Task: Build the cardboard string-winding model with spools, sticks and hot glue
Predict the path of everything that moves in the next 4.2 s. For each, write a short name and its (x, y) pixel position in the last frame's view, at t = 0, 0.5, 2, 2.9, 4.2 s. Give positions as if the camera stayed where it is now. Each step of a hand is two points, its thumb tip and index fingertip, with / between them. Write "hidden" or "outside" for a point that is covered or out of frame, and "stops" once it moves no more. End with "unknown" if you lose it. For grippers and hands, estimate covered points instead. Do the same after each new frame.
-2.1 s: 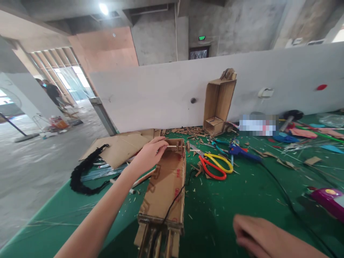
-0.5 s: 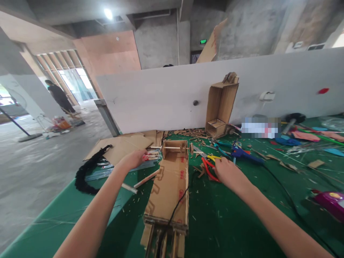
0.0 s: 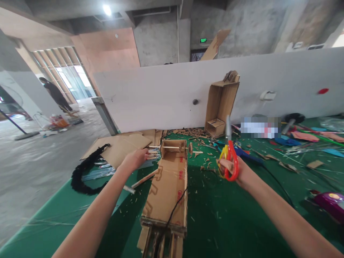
red and yellow scissors: (229, 152) (230, 150) (238, 150) (215, 174) (215, 174)
small cardboard piece: hidden hidden (149, 108) (193, 131) (187, 134)
left hand: (147, 155)/(148, 156) (148, 147)/(150, 145) (151, 115)/(147, 107) (191, 136)/(194, 129) (184, 143)/(191, 143)
right hand: (217, 160)/(221, 163) (219, 151)/(222, 157) (222, 150)/(224, 152) (196, 135)/(192, 129) (188, 139)/(187, 132)

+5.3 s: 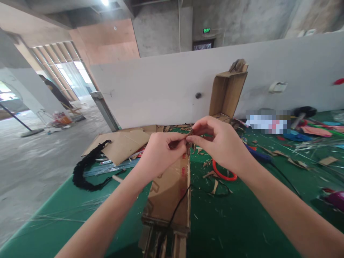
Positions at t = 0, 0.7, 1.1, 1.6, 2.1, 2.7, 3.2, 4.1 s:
red and yellow scissors: (221, 171) (221, 171) (221, 171) (221, 171) (221, 171) (221, 171) (221, 171) (221, 157)
small cardboard piece: (190, 133) (188, 135) (186, 134) (185, 133) (186, 133) (178, 126) (191, 136) (183, 130)
left hand: (183, 143)/(185, 153) (183, 143)/(186, 148) (181, 144)/(182, 148) (178, 140)/(180, 140) (181, 130)/(180, 136) (178, 128)/(178, 128) (190, 139)/(191, 136) (186, 132)/(183, 141)
right hand: (189, 137)/(193, 133) (189, 140)/(191, 133) (187, 140)/(187, 132) (190, 138)/(187, 130) (197, 137)/(189, 129) (205, 131)/(200, 123) (194, 137)/(192, 139) (221, 148)/(225, 153)

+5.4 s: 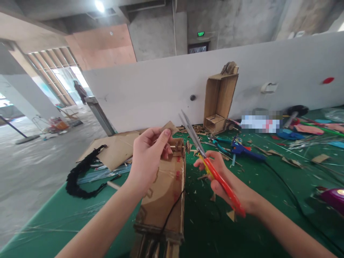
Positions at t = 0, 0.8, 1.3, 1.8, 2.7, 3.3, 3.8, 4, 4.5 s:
red and yellow scissors: (209, 163) (203, 170) (201, 166) (208, 167) (202, 169) (203, 171) stops
small cardboard piece: (170, 129) (177, 136) (177, 135) (172, 134) (180, 137) (177, 137) (179, 139) (180, 139) (174, 135)
left hand: (171, 131)/(171, 136) (180, 138)/(178, 143) (178, 137)/(177, 143) (178, 137)/(174, 141) (183, 140)/(179, 145) (182, 138)/(179, 142) (185, 141)/(182, 144) (185, 141)/(181, 146) (178, 137)/(177, 137)
right hand: (213, 180)/(202, 159) (198, 190)/(197, 167) (196, 181)/(199, 165) (202, 186)/(202, 163) (195, 182)/(198, 166) (198, 189)/(199, 165) (197, 188)/(198, 165) (194, 186)/(198, 166) (196, 189)/(199, 166)

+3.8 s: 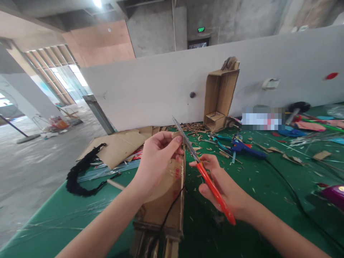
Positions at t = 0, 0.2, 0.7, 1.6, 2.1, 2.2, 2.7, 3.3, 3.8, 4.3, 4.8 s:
small cardboard piece: (178, 136) (179, 136) (173, 132) (176, 133) (168, 131) (169, 130) (175, 134) (176, 135) (173, 131) (174, 131) (179, 134)
left hand: (184, 138)/(181, 142) (184, 138)/(180, 143) (177, 134)/(176, 135) (180, 135)/(175, 137) (176, 134)/(173, 135) (176, 133)/(174, 136) (179, 137)/(178, 144) (179, 139)/(177, 145) (175, 134)/(174, 136) (177, 134)/(172, 136) (182, 138)/(176, 141)
right hand: (196, 185)/(197, 162) (193, 183)/(198, 164) (196, 186)/(198, 163) (193, 178)/(198, 162) (197, 183)/(200, 160) (197, 185)/(199, 160) (195, 185)/(196, 162) (193, 181)/(197, 161) (196, 176)/(203, 162) (194, 182)/(198, 162) (193, 180)/(197, 162)

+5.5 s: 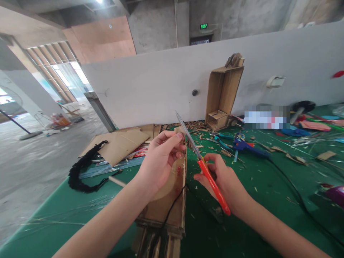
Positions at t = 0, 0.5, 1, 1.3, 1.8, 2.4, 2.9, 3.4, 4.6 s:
right hand: (195, 174)/(202, 161) (197, 180)/(200, 159) (197, 181)/(198, 160) (196, 180)/(198, 161) (195, 177)/(199, 161) (197, 173)/(203, 160) (197, 180)/(198, 161) (198, 179)/(200, 163) (199, 174)/(205, 157)

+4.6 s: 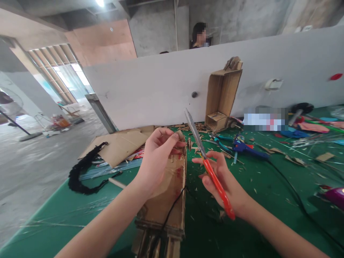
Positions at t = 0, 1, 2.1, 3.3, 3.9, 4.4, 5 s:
red and yellow scissors: (207, 165) (202, 170) (202, 169) (208, 155) (207, 155) (221, 164) (221, 164)
small cardboard piece: (180, 135) (179, 134) (180, 137) (180, 138) (184, 141) (199, 171) (195, 181)
long cardboard model with stick axle and black string: (166, 195) (166, 195) (166, 195) (166, 195) (166, 195) (166, 195) (164, 206)
left hand: (181, 135)/(175, 136) (179, 133)/(175, 137) (181, 135)/(178, 139) (181, 137)/(182, 134) (183, 144)/(184, 144) (193, 171)/(199, 176) (188, 187)/(176, 175)
right hand: (199, 176)/(205, 159) (196, 180)/(199, 163) (195, 177)/(199, 162) (207, 162)/(210, 151) (208, 159)/(210, 157) (203, 176)/(198, 169) (201, 177)/(199, 177)

